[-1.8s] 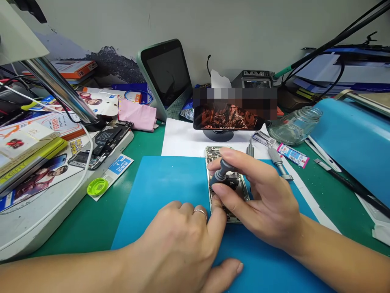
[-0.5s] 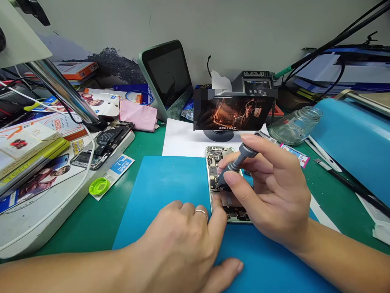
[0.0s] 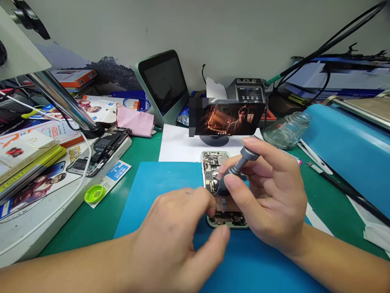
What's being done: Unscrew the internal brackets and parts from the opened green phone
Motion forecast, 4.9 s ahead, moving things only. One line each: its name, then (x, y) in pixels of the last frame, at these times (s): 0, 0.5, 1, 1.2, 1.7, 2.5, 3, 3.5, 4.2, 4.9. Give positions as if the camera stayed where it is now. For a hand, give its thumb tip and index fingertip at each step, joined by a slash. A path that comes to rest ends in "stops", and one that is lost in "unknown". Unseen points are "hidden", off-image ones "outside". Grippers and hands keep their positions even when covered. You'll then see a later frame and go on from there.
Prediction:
gray precision screwdriver: (235, 169) (249, 187) (248, 187) (248, 186) (253, 169) (241, 212) (250, 170) (244, 180) (235, 193) (238, 193)
left hand: (221, 221)/(213, 224) (217, 207)/(217, 212) (213, 203)/(214, 213) (213, 200)/(213, 211) (178, 181)/(178, 191) (180, 191)/(181, 196) (187, 201)/(185, 182) (227, 276)/(220, 248) (228, 255)/(221, 213) outside
right hand: (228, 177)/(245, 138) (233, 194)/(272, 156) (232, 194)/(272, 154) (234, 193)/(272, 156) (240, 174)/(269, 135) (234, 219)/(235, 215) (237, 175)/(262, 134) unknown

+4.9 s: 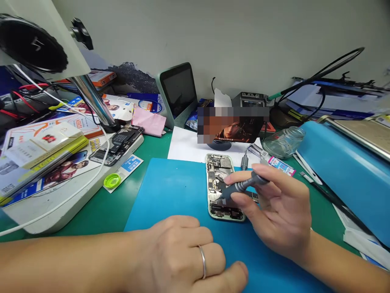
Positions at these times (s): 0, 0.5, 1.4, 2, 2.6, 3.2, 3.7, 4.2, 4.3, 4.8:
gray precision screwdriver: (239, 186) (232, 181) (228, 184) (225, 186) (225, 189) (222, 186) (222, 183) stops
left hand: (235, 268)/(244, 267) (226, 255)/(230, 224) (230, 254)/(219, 210) (224, 252)/(218, 212) (221, 251)/(213, 224) (220, 250)/(208, 232) (222, 252)/(216, 217) stops
right hand: (232, 194)/(250, 166) (226, 189)/(239, 163) (222, 192)/(231, 165) (222, 195)/(227, 169) (221, 198)/(228, 175) (220, 195)/(224, 170) (218, 195)/(227, 165) (223, 196)/(227, 162) stops

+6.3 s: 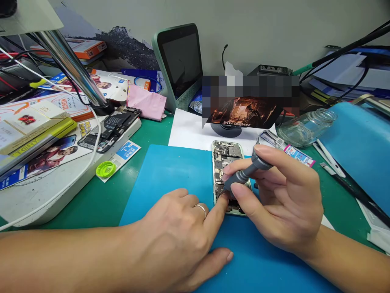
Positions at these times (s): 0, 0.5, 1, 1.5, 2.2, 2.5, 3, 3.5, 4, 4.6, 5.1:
gray precision screwdriver: (243, 175) (246, 173) (263, 182) (264, 187) (260, 180) (264, 173) (263, 171) (236, 184) (247, 180) stops
left hand: (229, 250)/(227, 199) (230, 251)/(228, 198) (221, 207)/(217, 197) (214, 198)/(207, 207) (200, 179)/(189, 190) (205, 183)/(191, 192) (225, 252)/(197, 256) (222, 244)/(199, 254) (214, 231)/(201, 238) (219, 231)/(203, 232) (218, 231)/(203, 234)
right hand: (234, 186)/(257, 145) (238, 183)/(265, 143) (243, 190)/(290, 144) (241, 198)/(297, 151) (242, 189)/(287, 149) (246, 181)/(293, 141) (245, 180)/(288, 140) (226, 191)/(248, 182) (232, 182)/(254, 171) (235, 179)/(254, 169) (235, 180)/(248, 171)

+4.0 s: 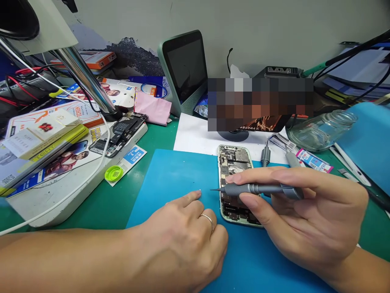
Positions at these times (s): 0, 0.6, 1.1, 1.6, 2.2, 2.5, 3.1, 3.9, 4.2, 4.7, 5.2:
gray precision screwdriver: (255, 189) (257, 188) (257, 187) (256, 186) (256, 184) (266, 179) (272, 175) (267, 175) (271, 175) (273, 173) (275, 174)
left hand: (221, 241)/(207, 248) (226, 242)/(209, 242) (225, 242)/(209, 244) (226, 240)/(209, 244) (225, 240)/(208, 242) (231, 241)/(209, 249) (223, 229)/(226, 218) (228, 233)/(231, 204) (227, 226)/(243, 209) (228, 224)/(239, 208) (227, 224)/(241, 206)
right hand: (239, 191)/(262, 181) (242, 188)/(262, 179) (242, 188)/(256, 180) (241, 185)/(260, 177) (241, 185)/(262, 175) (253, 182)/(282, 157) (259, 176)/(283, 150) (259, 171)/(277, 148) (262, 170)/(284, 149) (264, 173)/(286, 151) (265, 173)/(290, 149)

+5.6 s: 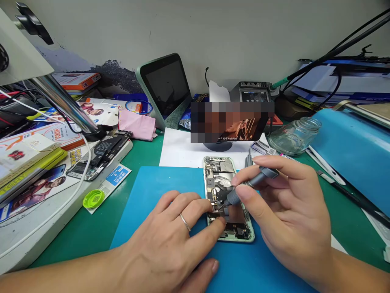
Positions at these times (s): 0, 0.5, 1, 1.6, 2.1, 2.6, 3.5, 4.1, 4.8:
square metal cover plate: (214, 214) (217, 222) (216, 219) (217, 219) (199, 185) (195, 182) stops
left hand: (213, 246)/(225, 221) (218, 255)/(226, 229) (218, 256)/(225, 229) (221, 262)/(227, 227) (208, 235)/(210, 194) (208, 231)/(207, 187) (213, 255)/(218, 230) (214, 253)/(217, 228) (213, 248)/(217, 223)
right hand: (241, 185)/(256, 163) (240, 184)/(254, 162) (236, 183)/(247, 161) (238, 184)/(249, 161) (239, 182)/(250, 159) (240, 183)/(249, 160) (234, 190)/(241, 167) stops

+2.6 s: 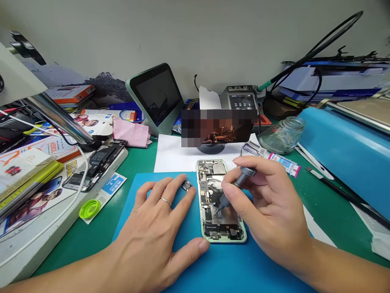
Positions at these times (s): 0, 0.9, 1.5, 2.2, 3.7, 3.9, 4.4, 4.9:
gray precision screwdriver: (234, 186) (231, 192) (228, 191) (227, 191) (230, 195) stops
left hand: (202, 233)/(199, 190) (206, 257)/(210, 231) (206, 255)/(209, 230) (205, 250)/(209, 224) (199, 237)/(206, 244) (199, 235)/(204, 243) (190, 229)/(197, 227) (182, 217)/(188, 222)
right hand: (227, 184)/(233, 162) (222, 191)/(225, 169) (221, 188)/(224, 167) (220, 189)/(224, 168) (223, 194)/(229, 172) stops

